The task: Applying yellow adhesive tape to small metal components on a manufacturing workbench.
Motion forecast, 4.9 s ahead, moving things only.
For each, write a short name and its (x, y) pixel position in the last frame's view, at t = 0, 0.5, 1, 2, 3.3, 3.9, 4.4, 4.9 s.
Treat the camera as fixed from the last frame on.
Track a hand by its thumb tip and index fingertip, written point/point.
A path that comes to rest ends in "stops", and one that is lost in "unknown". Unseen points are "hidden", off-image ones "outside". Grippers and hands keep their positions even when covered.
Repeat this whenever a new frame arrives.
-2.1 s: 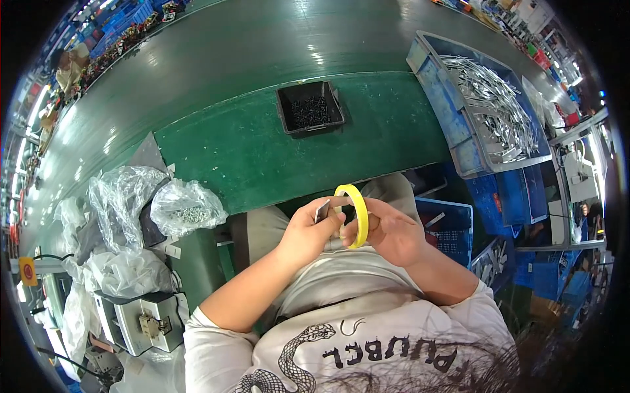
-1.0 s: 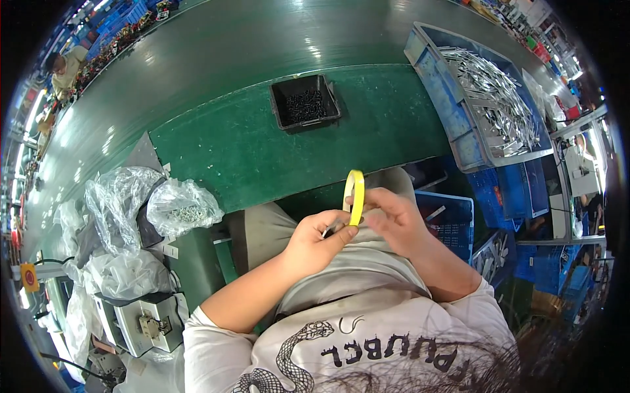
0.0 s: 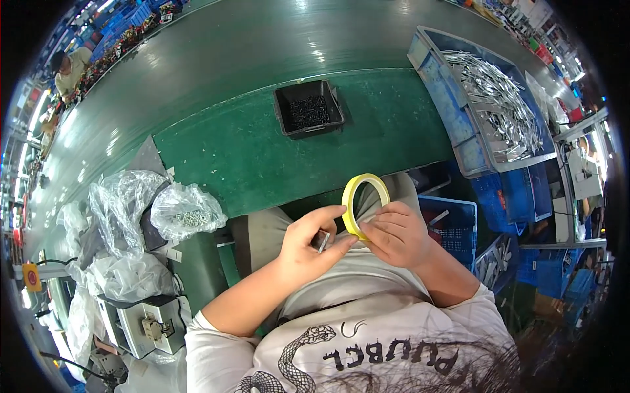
yellow tape roll: (366, 206) (366, 207) (366, 208) (372, 211) (360, 200) (346, 227) stops
flat metal strip: (323, 242) (324, 246) (324, 245) (318, 242) (323, 231) (330, 223) (326, 216) (324, 212)
left hand: (348, 238)/(339, 205) (349, 242)/(345, 218) (348, 243)/(343, 222) (339, 231)/(339, 219) (330, 231)/(327, 226) (334, 231)/(327, 227) stops
right hand: (364, 238)/(362, 226) (365, 239)/(361, 230) (364, 239)/(361, 230) (371, 240)/(364, 231) (357, 234)/(347, 218) (354, 227)/(344, 218) (346, 240)/(340, 231) (341, 228)/(335, 223)

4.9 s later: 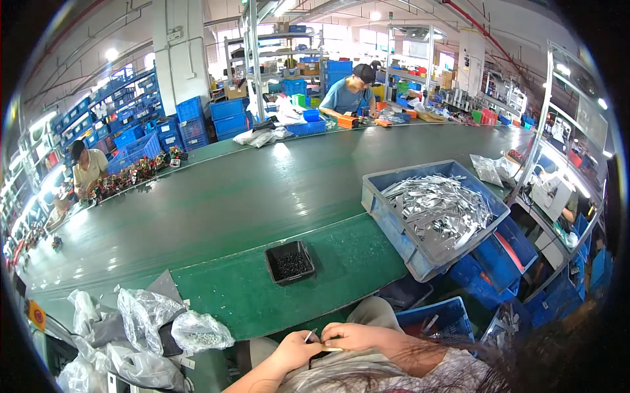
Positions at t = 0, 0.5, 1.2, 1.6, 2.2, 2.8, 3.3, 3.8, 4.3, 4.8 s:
yellow tape roll: (333, 347) (335, 323) (341, 329) (341, 328) (341, 329) (340, 334) (337, 329) (338, 330) (344, 328) (345, 326)
left hand: (321, 346)/(317, 348) (318, 339)/(318, 333) (320, 339)/(325, 333) (320, 338)/(324, 335) (321, 341)/(324, 335) (324, 339)/(322, 339) (317, 333)/(318, 339) (322, 343)/(310, 337) (319, 337)/(321, 332) (313, 331)/(322, 332)
right hand: (325, 346)/(321, 344) (331, 339)/(328, 334) (333, 331)/(332, 329) (331, 330)/(331, 326) (331, 330)/(332, 326) (331, 333)/(328, 328) (335, 336)/(331, 318) (350, 342)/(340, 333) (357, 340)/(340, 335) (357, 340)/(337, 331)

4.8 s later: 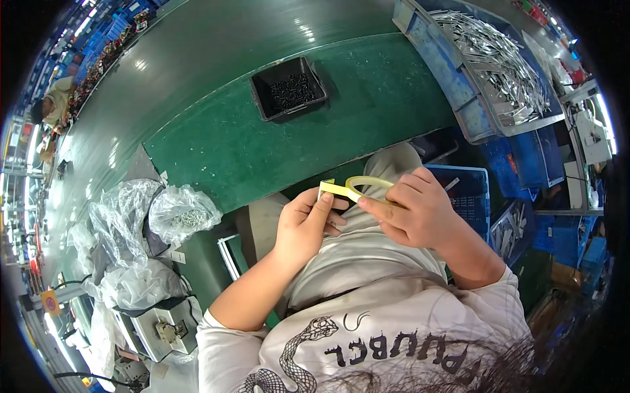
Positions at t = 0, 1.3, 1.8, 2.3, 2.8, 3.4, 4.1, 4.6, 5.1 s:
yellow tape roll: (372, 192) (369, 215) (384, 202) (392, 196) (392, 194) (388, 200) (384, 199) (379, 200) (379, 154)
flat metal strip: (323, 201) (322, 200) (316, 198) (323, 202) (325, 215) (321, 221) (327, 215) (327, 218) (323, 201)
left hand: (325, 193)/(338, 192) (328, 199)/(326, 183) (325, 193)/(321, 181) (326, 194)/(326, 186) (326, 196)/(328, 188) (335, 213)/(325, 196) (328, 213)/(340, 196) (329, 214)/(339, 199) (330, 156)/(330, 166)
right hand: (388, 214)/(361, 202) (360, 237)/(351, 231) (381, 227)/(364, 213) (395, 219)/(375, 202) (396, 216)/(376, 199) (391, 220)/(371, 202) (380, 224)/(358, 203) (376, 223)/(355, 203) (375, 175)/(353, 162)

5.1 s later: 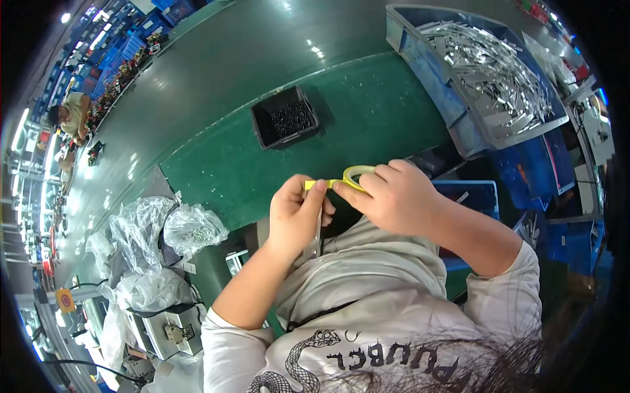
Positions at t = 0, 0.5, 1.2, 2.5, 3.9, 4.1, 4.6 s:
yellow tape roll: (362, 178) (328, 101) (330, 94) (356, 110) stops
flat metal strip: (315, 221) (307, 151) (312, 137) (364, 218) hidden hidden hidden
flat metal strip: hidden hidden hidden hidden (481, 53) (347, 216) (278, 218)
left hand: (320, 181)/(321, 189) (302, 103)/(302, 116) (296, 99)/(291, 109) (358, 212)/(355, 176) (318, 233)/(320, 226) (320, 242)/(332, 212) (288, 207)/(294, 216)
right hand: (362, 197)/(339, 186) (333, 111)/(324, 107) (337, 106)/(339, 105) (382, 254)/(387, 247) (487, 52)/(486, 61) (362, 229)/(365, 225) (346, 121)/(353, 106)

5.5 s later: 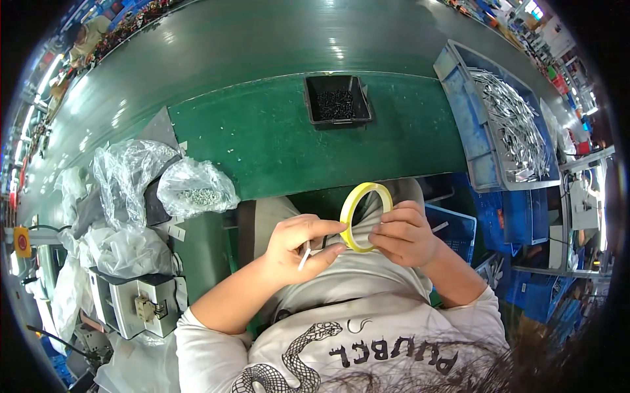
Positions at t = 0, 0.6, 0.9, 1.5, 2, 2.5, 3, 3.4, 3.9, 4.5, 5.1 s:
yellow tape roll: (366, 217) (363, 212) (344, 221) (357, 226) (362, 230) stops
flat metal strip: (305, 258) (316, 247) (338, 233) (332, 223) (320, 223) (323, 227) (327, 232) stops
left hand: (338, 248)/(344, 227) (337, 232)/(337, 226) (332, 232)/(335, 222) (339, 227)/(337, 230) (338, 232)/(335, 236) (343, 231)/(343, 237) (329, 211)/(338, 223) (334, 222)/(333, 234) (337, 228)/(336, 233) stops
right hand: (378, 239)/(371, 238) (375, 239)/(371, 234) (344, 243)/(345, 212) (349, 231)/(345, 215) (346, 240)/(346, 234) (353, 238)/(352, 232) (359, 224)/(358, 223) (355, 226)/(354, 225) (351, 227)/(350, 226) stops

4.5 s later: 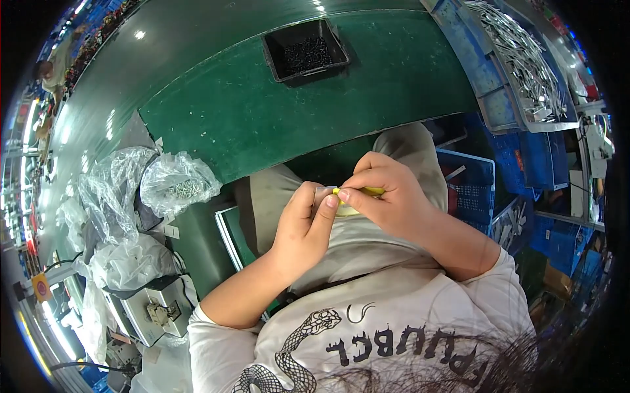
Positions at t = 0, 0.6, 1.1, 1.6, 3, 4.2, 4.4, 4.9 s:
yellow tape roll: (361, 198) (362, 201) (361, 200) (361, 200) (366, 195) (354, 187) (355, 184) (356, 181)
left hand: (333, 198)/(330, 202) (330, 197)/(329, 198) (333, 197)/(329, 197) (333, 197)/(330, 198) (329, 197)/(324, 210) (335, 205)/(318, 193) (333, 200)/(321, 183) (327, 201)/(321, 178)
right hand: (344, 196)/(343, 192) (344, 199)/(342, 193) (346, 197)/(341, 191) (345, 197)/(342, 191) (350, 197)/(342, 175) (363, 212)/(347, 198) (363, 207)/(346, 191) (363, 209)/(344, 190)

